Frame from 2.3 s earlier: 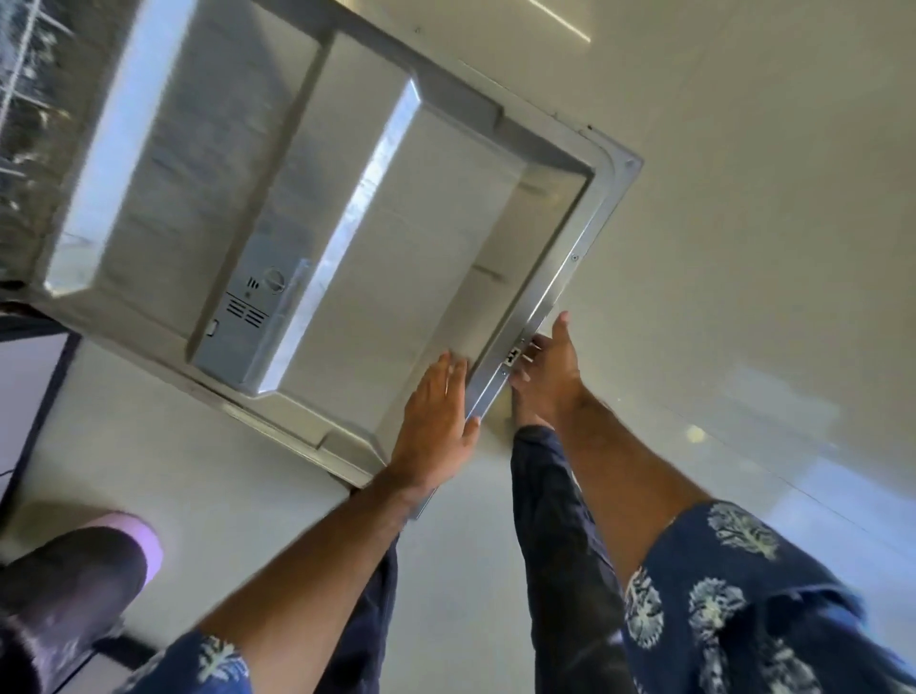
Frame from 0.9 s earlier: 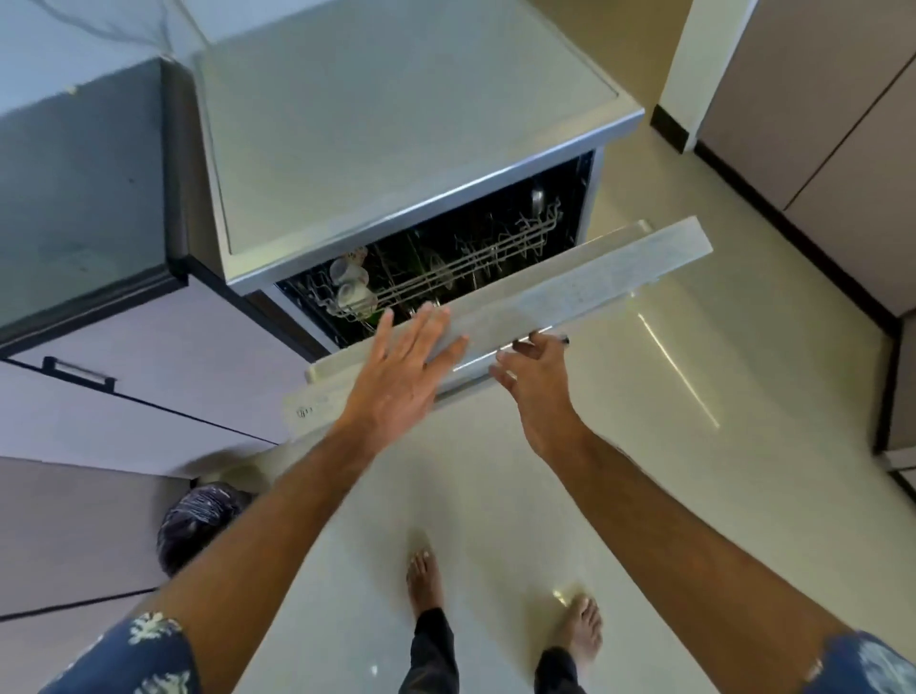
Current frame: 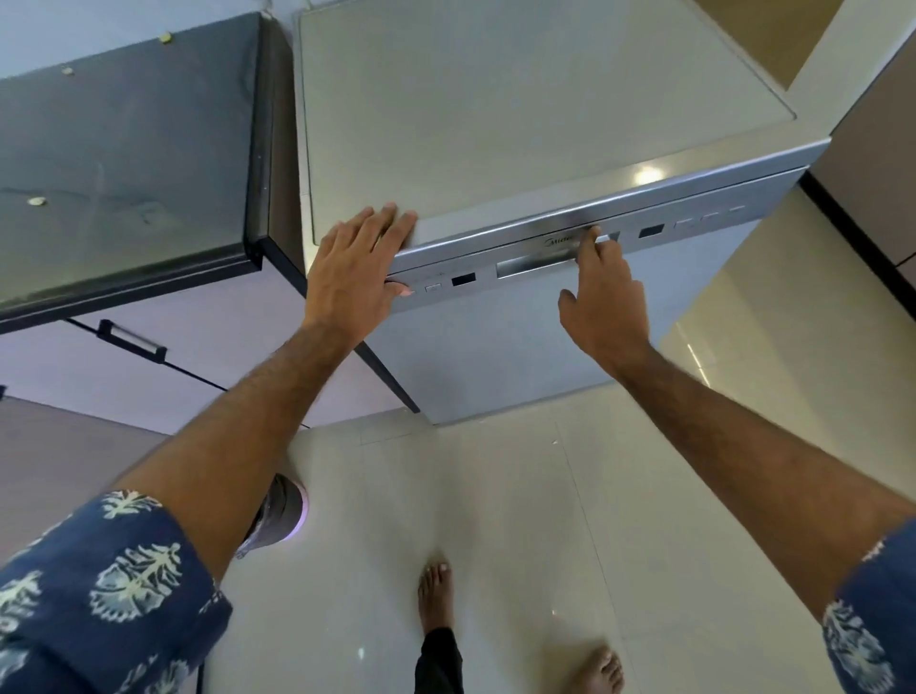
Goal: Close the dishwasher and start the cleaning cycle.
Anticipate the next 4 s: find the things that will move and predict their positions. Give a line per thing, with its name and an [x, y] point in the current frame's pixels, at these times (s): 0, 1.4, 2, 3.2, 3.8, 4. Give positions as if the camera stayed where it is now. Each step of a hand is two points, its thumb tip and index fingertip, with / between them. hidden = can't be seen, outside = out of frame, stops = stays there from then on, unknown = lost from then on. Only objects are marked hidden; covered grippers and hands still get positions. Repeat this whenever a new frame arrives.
left hand: [406, 294]/[405, 211] [426, 282]/[375, 236] [429, 274]/[375, 238] [424, 278]/[375, 248] [424, 273]/[368, 230] [420, 292]/[377, 252]
right hand: [567, 289]/[588, 238] [508, 256]/[542, 187] [496, 268]/[535, 212] [497, 272]/[533, 221] [494, 264]/[532, 201] [503, 277]/[530, 222]

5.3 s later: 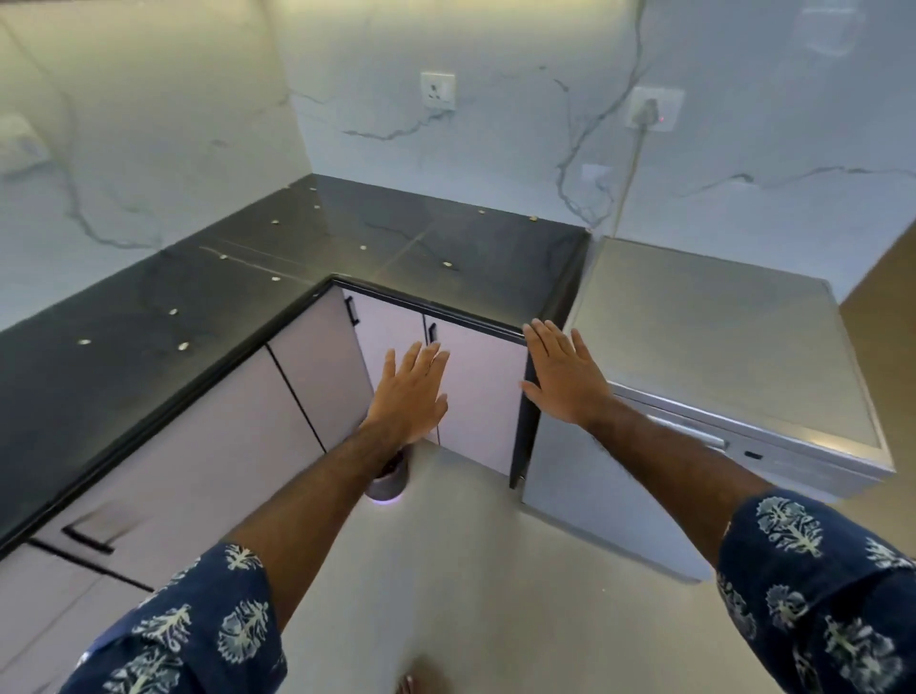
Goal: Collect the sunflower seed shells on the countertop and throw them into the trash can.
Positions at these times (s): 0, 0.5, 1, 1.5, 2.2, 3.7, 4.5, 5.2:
left hand: [446, 392]/[444, 348] [369, 296]/[369, 265] [409, 265]/[413, 246] [417, 270]/[416, 251] [426, 257]/[432, 247] [455, 244]/[457, 236] [456, 247]/[457, 238] [436, 239]/[439, 231]
right hand: [521, 380]/[530, 324] [435, 293]/[439, 257] [454, 262]/[455, 254] [440, 264]/[437, 257] [444, 256]/[440, 258] [533, 214]/[533, 216] [478, 205]/[481, 206] [460, 210]/[461, 208]

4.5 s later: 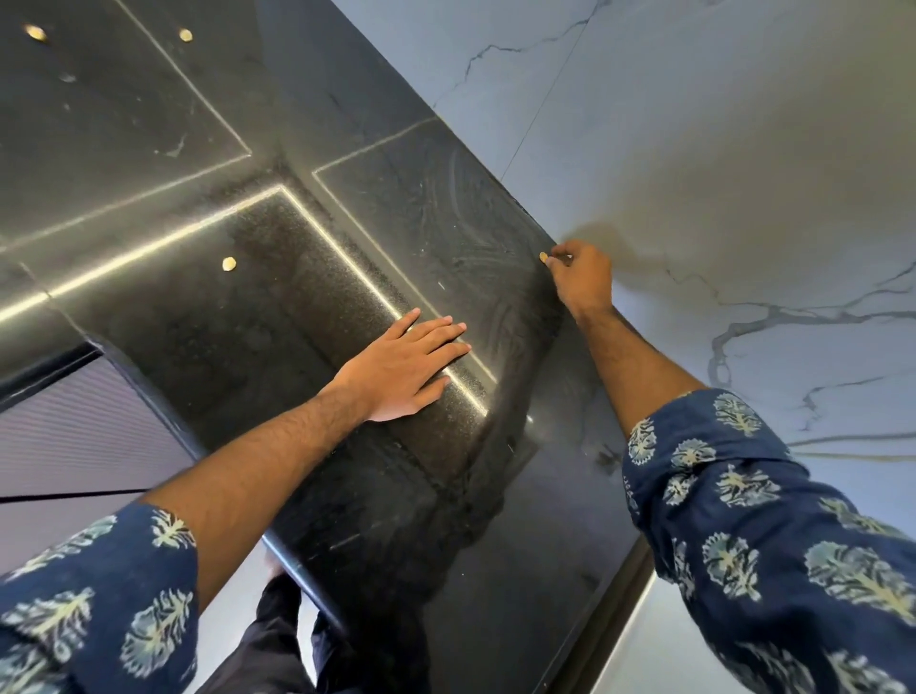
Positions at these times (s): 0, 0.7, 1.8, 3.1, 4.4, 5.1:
left hand: [447, 376]/[464, 341] [412, 343]/[429, 320] [232, 273]/[224, 266] outside outside outside
right hand: [550, 255]/[552, 253] [501, 279]/[505, 283] [310, 313]/[293, 309] outside outside outside

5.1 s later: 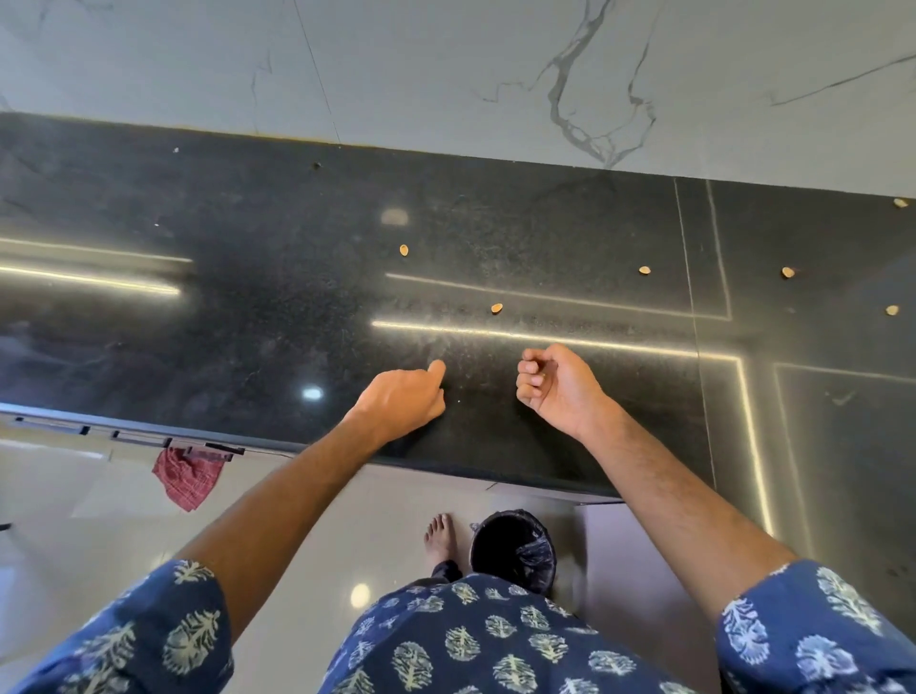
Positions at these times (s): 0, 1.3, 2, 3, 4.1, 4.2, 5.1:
left hand: [435, 386]/[427, 383] [367, 264]/[385, 260] [415, 244]/[394, 246] [600, 264]/[616, 265] [734, 283]/[740, 288] [729, 285]/[741, 287] [823, 281]/[830, 289]
right hand: [531, 361]/[524, 357] [473, 290]/[490, 295] [540, 304]/[536, 304] [702, 346]/[684, 336] [837, 274]/[821, 270] [819, 264]/[818, 272] outside

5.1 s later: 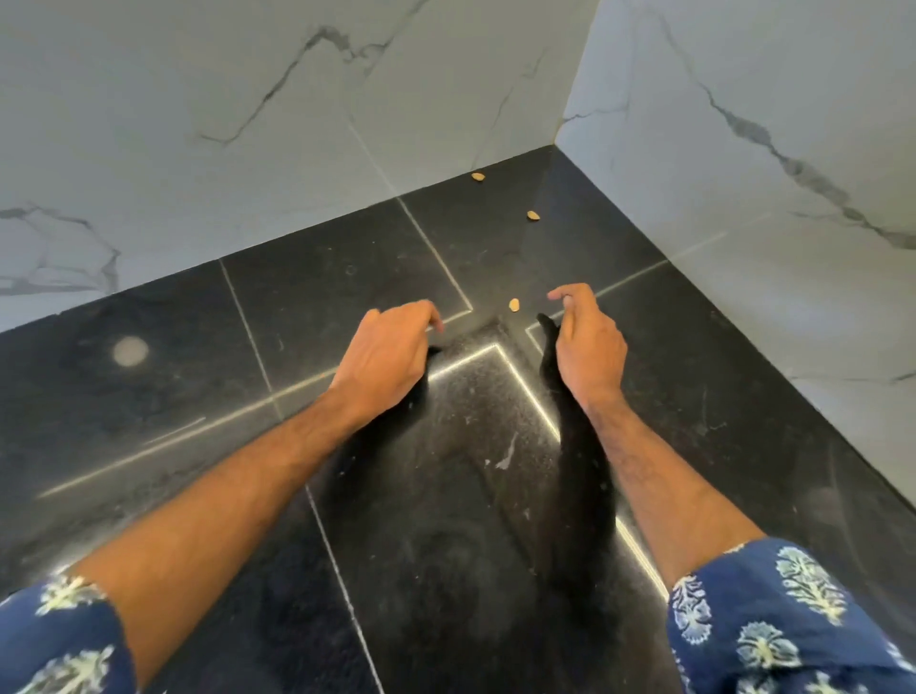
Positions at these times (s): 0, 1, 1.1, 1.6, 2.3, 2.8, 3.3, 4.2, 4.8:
seed shell: [514, 303] hidden hidden hidden [519, 312] [469, 269] [469, 269] [469, 269] hidden
left hand: [413, 328]/[433, 326] [525, 299]/[512, 288] [522, 298]/[512, 289] [516, 301]/[513, 286] [512, 297]/[505, 292] [528, 309]/[514, 294] [530, 322]/[506, 321] [469, 296]/[460, 286] [473, 253]/[457, 260]

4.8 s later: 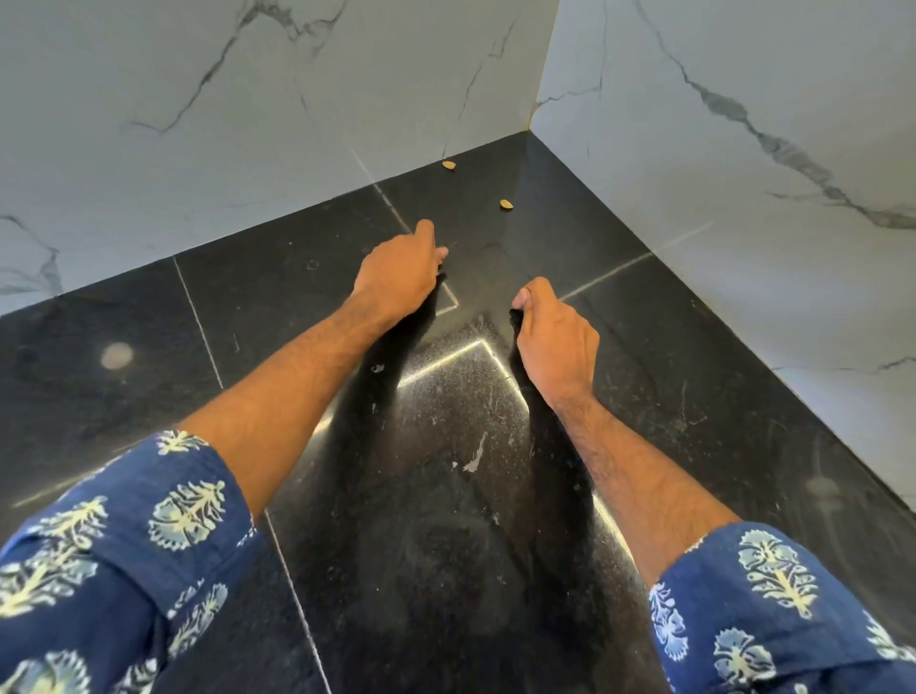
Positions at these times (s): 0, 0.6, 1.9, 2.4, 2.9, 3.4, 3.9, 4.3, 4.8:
seed shell: [505, 203] [505, 203] [525, 180] hidden hidden hidden hidden hidden hidden
left hand: [439, 244]/[422, 252] [424, 242]/[412, 263] [426, 239]/[414, 266] [424, 239]/[411, 264] [426, 241]/[413, 266] [419, 342]/[402, 381] outside outside outside
right hand: [534, 296]/[525, 302] [564, 269]/[534, 261] [520, 172]/[498, 168] [441, 155]/[449, 154] [453, 154]/[455, 163] [478, 353]/[500, 390] outside outside outside

